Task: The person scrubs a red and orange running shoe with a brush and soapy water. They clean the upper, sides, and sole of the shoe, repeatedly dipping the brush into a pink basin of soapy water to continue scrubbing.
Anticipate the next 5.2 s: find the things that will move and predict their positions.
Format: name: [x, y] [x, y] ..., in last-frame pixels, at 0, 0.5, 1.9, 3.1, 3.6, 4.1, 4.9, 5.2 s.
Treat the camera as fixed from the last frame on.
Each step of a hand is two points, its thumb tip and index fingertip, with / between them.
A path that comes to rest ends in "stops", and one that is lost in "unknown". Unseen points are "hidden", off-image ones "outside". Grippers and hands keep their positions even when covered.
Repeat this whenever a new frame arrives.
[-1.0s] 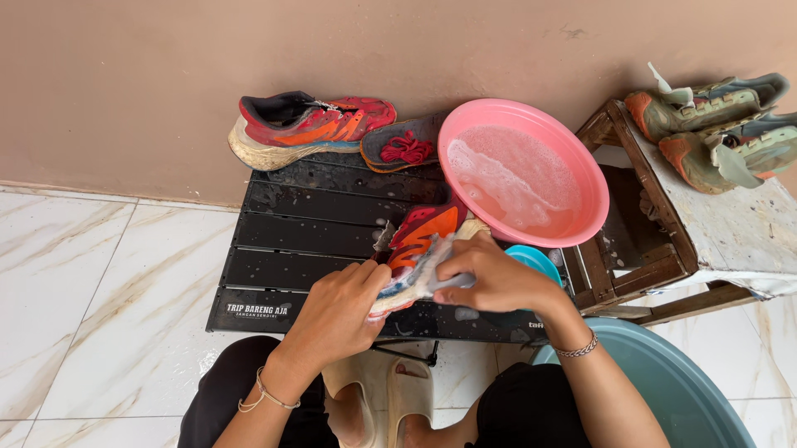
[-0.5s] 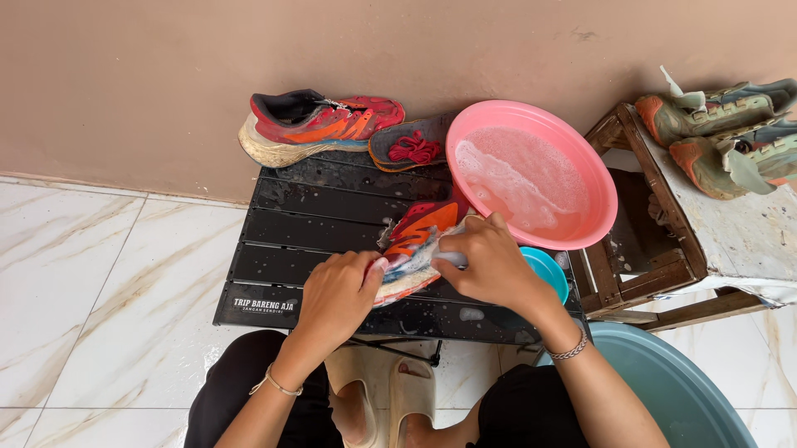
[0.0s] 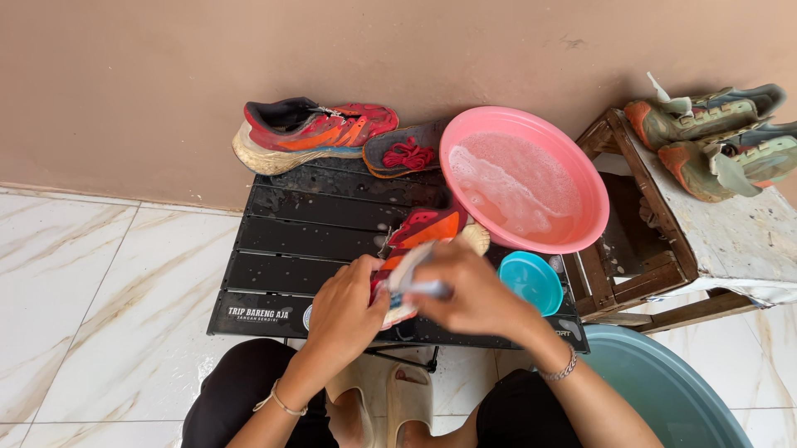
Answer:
red and orange running shoe: [421, 249] [419, 262] [420, 273] [428, 268] [424, 260] [422, 275] [428, 289] [431, 281]
gray-white scrub brush: [418, 279] [428, 261] [437, 228] [466, 210] [509, 207] [445, 239] [427, 235] [449, 223]
left hand: [385, 293]/[381, 267] [388, 292]/[383, 274] [393, 301]/[391, 279] [393, 299]/[388, 284] [385, 287]/[377, 263] [402, 297]/[395, 264] [411, 312]/[406, 268] [405, 305]/[405, 262]
right hand: [402, 300]/[420, 305] [414, 264]/[413, 262] [417, 229]/[436, 233] [451, 206]/[464, 217] [507, 213]/[511, 209] [443, 237]/[453, 234] [413, 239]/[426, 235] [437, 225]/[449, 219]

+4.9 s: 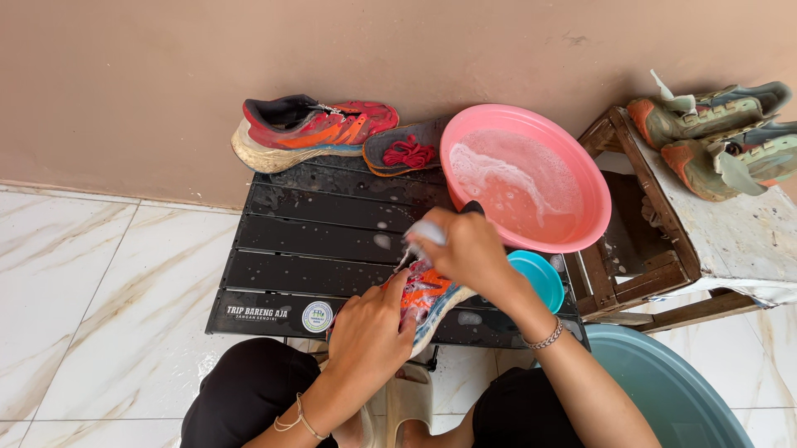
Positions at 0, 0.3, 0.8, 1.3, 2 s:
red and orange running shoe: [427, 289] [430, 281] [410, 278] [411, 258] [404, 243]
gray-white scrub brush: [426, 235] [448, 223] [436, 266] [439, 270] [413, 276]
left hand: [409, 312]/[405, 268] [403, 305]/[404, 262] [387, 289]/[388, 258] [372, 270]/[371, 242] [378, 307]/[381, 263]
right hand: [412, 238]/[424, 234] [436, 225]/[448, 219] [415, 272]/[422, 275] [434, 288]/[428, 290] [398, 301]/[409, 304]

